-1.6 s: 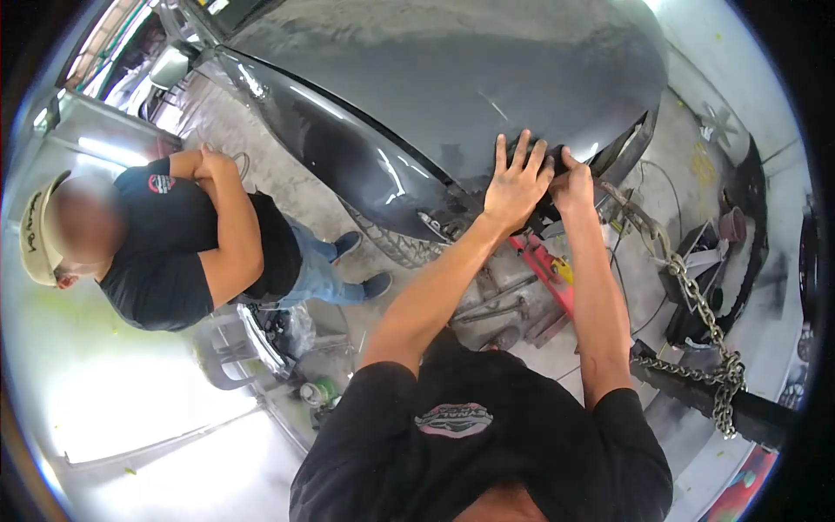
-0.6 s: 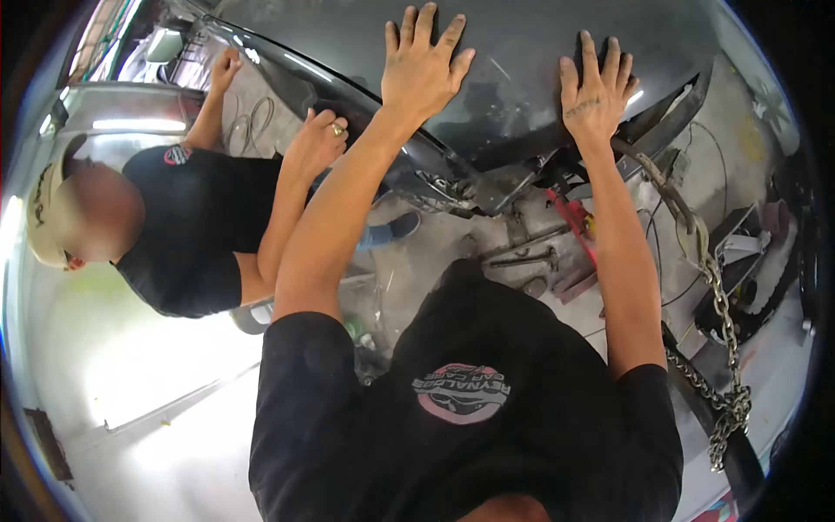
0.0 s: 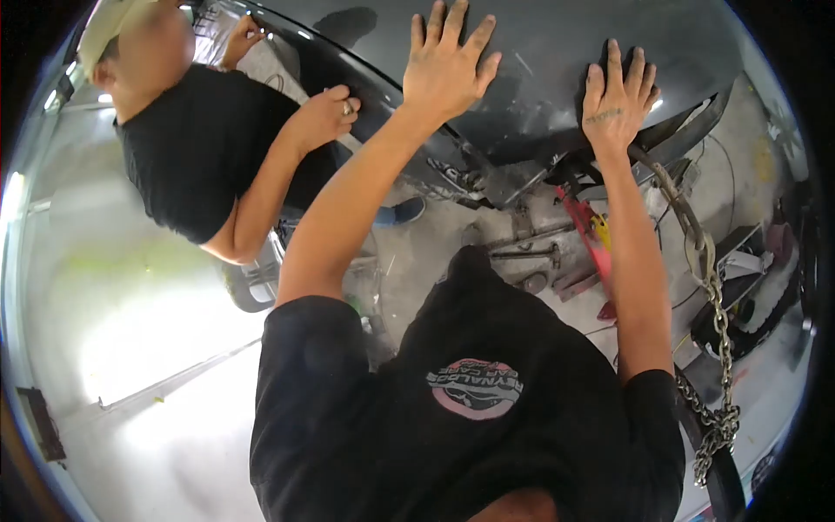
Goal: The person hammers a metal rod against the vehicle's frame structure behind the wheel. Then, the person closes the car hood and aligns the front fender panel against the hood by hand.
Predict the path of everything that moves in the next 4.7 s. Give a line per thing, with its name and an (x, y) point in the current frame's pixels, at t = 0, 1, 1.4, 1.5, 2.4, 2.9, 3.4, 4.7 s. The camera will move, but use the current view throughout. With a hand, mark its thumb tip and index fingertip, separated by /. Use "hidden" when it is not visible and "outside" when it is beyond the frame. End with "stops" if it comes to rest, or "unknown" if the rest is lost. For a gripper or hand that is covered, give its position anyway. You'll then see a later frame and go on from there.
gray car hood: (535, 26) (505, 8) (617, 24) (618, 25) (640, 4) (554, 7) (512, 33) outside
dark front fender panel: (365, 98) (365, 98) (365, 98) (365, 98) (365, 98) (365, 98) (354, 78) (341, 137)
left hand: (498, 57)/(490, 17) (428, 90)/(391, 65) (442, 89)/(407, 59) (455, 90)/(429, 57) (599, 102)/(627, 76) (593, 107)/(609, 79) (445, 158)/(390, 105) (408, 109)/(377, 99)
right hand: (591, 67)/(610, 40) (598, 67)/(616, 44) (592, 117)/(620, 92) (584, 152)/(614, 123) (525, 288)/(525, 288) (550, 289)/(551, 285) (597, 143)/(621, 121) (708, 31)/(715, 19)

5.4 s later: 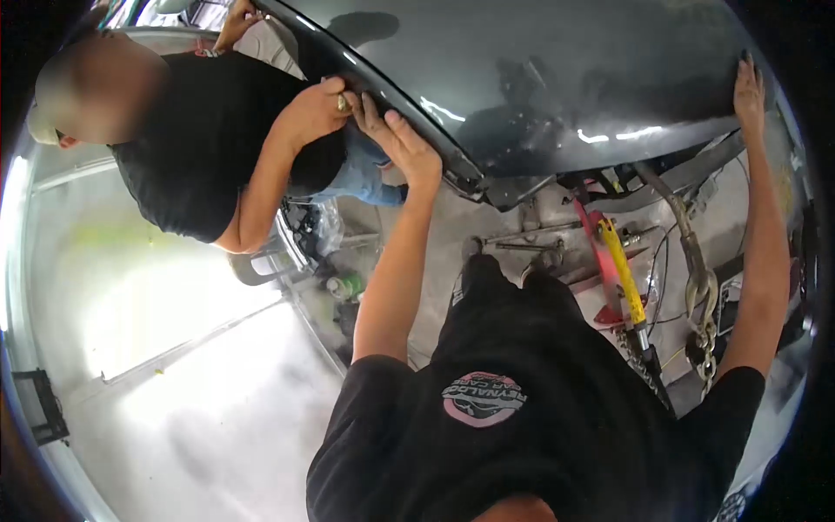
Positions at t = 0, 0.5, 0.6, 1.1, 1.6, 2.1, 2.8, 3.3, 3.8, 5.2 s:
gray car hood: (535, 26) outside stops
dark front fender panel: (359, 81) (361, 122) (359, 116) (338, 127) (344, 131) (352, 125) (341, 106) (364, 100) (378, 98) (379, 114)
left hand: (395, 114)/(367, 96) (443, 166)/(388, 113) (453, 178)/(394, 119) (440, 180)/(393, 123) (442, 172)/(393, 118) (438, 166)/(373, 120) (411, 162)/(374, 123) (368, 132)/(396, 141) (366, 119)/(393, 137) (361, 142)/(385, 133)
right hand: (735, 68)/(736, 50) (605, 152)/(612, 130) (548, 196)/(555, 181) (479, 182)/(467, 173) (475, 177)/(464, 184) (469, 175)/(457, 180) (471, 171)/(460, 181) (462, 175)/(449, 170) (459, 174)/(445, 174) (458, 176)/(482, 174)

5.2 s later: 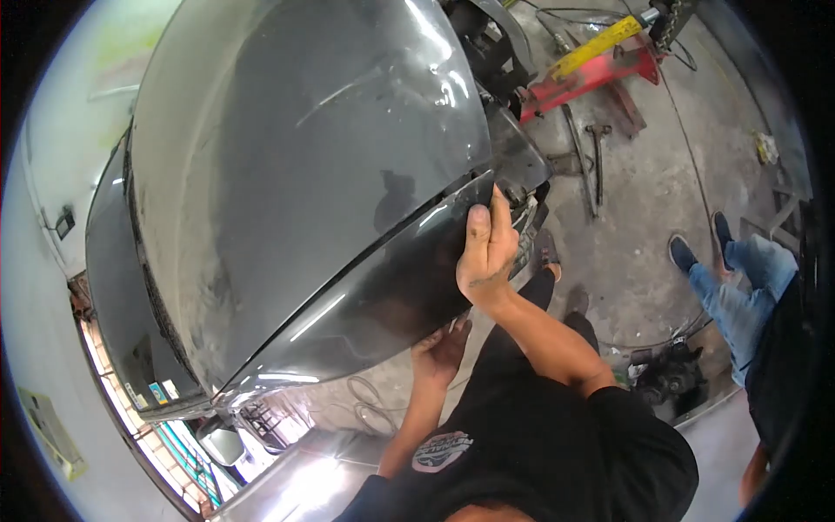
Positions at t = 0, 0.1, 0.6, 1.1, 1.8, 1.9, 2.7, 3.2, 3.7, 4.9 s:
dark front fender panel: (378, 300) (377, 297) (374, 294) (379, 295) (375, 304) (374, 300) (379, 294) (382, 295) (407, 295) (376, 274)
left hand: (438, 336)/(437, 306) (438, 336)/(434, 305) (436, 334)/(437, 313) (438, 332)/(439, 307) (407, 341)/(430, 298) (407, 340)/(432, 297) (389, 351)/(413, 309) (392, 344)/(412, 310) (389, 340)/(409, 312) (336, 300)/(286, 277)
right hand: (481, 208)/(484, 180) (480, 205)/(482, 179) (474, 209)/(476, 186) (476, 197)/(471, 191) (475, 198)/(471, 190) (474, 197)/(469, 186) (468, 207)/(482, 179) (457, 207)/(470, 187) (466, 207)/(466, 187) (495, 145)/(453, 155)

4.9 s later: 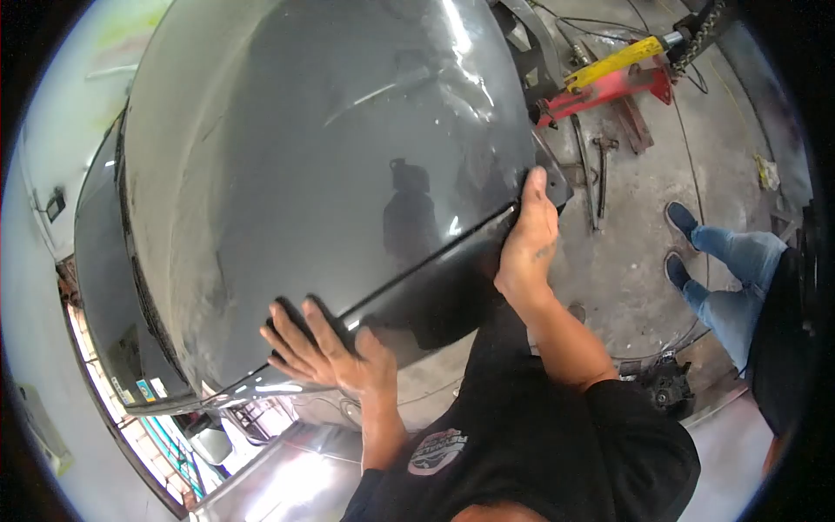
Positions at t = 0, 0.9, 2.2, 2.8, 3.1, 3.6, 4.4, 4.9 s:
dark front fender panel: (411, 303) (421, 297) (432, 301) (421, 312) (416, 307) (424, 302) (412, 290) hidden
left hand: (362, 327)/(303, 297) (350, 324)/(299, 286) (339, 318)/(302, 285) (333, 325)/(305, 295) (338, 324)/(308, 295) (334, 321)/(306, 292) (329, 317)/(289, 287) (333, 312)/(295, 279)
right hand: (546, 172)/(495, 174) (541, 168)/(501, 195) (535, 191)/(512, 206) (547, 166)/(497, 177) (581, 181)/(511, 170) (541, 168)/(494, 163) (526, 168)/(483, 160) (540, 176)/(502, 170)

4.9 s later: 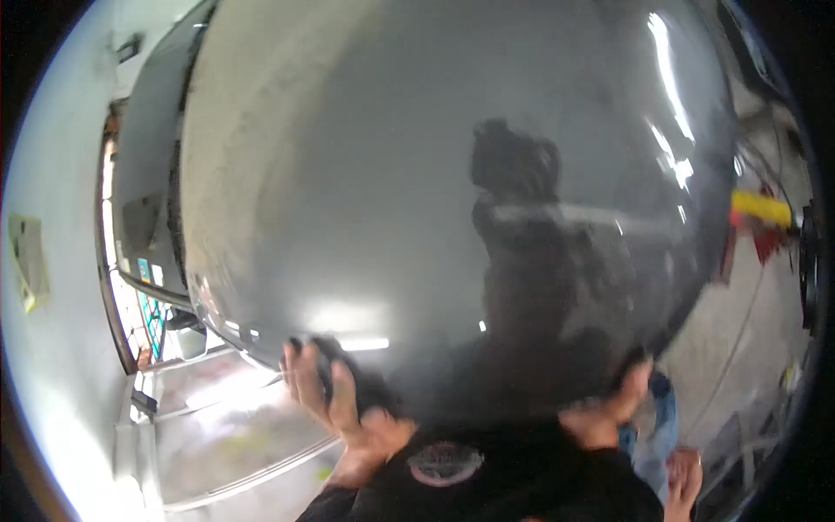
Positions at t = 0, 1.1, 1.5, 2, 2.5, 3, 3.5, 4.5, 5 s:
gray car hood: (365, 150) (365, 150) (365, 150) (365, 150) (365, 150) (365, 150) (324, 145) (280, 99) (336, 186)
dark front fender panel: hidden (451, 361) (454, 359) (451, 365) (441, 358) (459, 355) (402, 375) stops
left hand: (368, 413)/(338, 354) (366, 414)/(342, 372) (374, 406)/(349, 369) (391, 408)/(367, 378) (407, 412)/(379, 373) (438, 404)/(427, 374) (450, 405)/(442, 382) (320, 383)/(274, 357) (320, 406)/(280, 367)
right hand: (643, 365)/(615, 319) (592, 409)/(600, 375) (585, 413)/(589, 371) (580, 430)/(595, 376) (575, 419)/(582, 383) (623, 389)/(604, 365) (703, 276)/(664, 268) (713, 177)/(684, 160) (707, 276)/(681, 241)

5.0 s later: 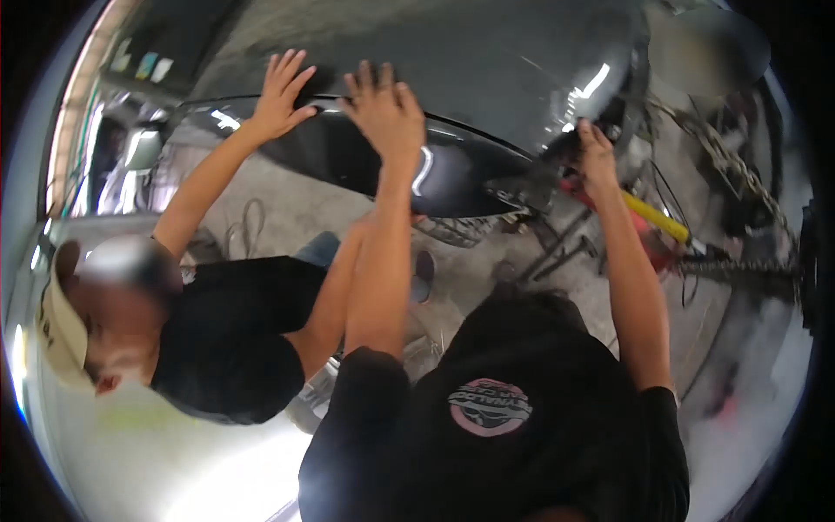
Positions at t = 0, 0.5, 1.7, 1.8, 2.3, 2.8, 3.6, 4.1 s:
dark front fender panel: (365, 154) (365, 154) (365, 154) (365, 154) (365, 154) (365, 154) (404, 153) hidden
left hand: (406, 84)/(389, 64) (478, 153)/(464, 124) (433, 83)/(422, 62) (432, 83)/(421, 63) (428, 87)/(414, 61) (434, 80)/(419, 54) (425, 91)/(413, 76) unknown
right hand: (583, 121)/(575, 123) (610, 255)/(607, 256) (612, 300)/(606, 306) (596, 310)/(591, 315) (561, 316)/(561, 318) (477, 139)/(492, 113) (491, 177)/(505, 157) unknown

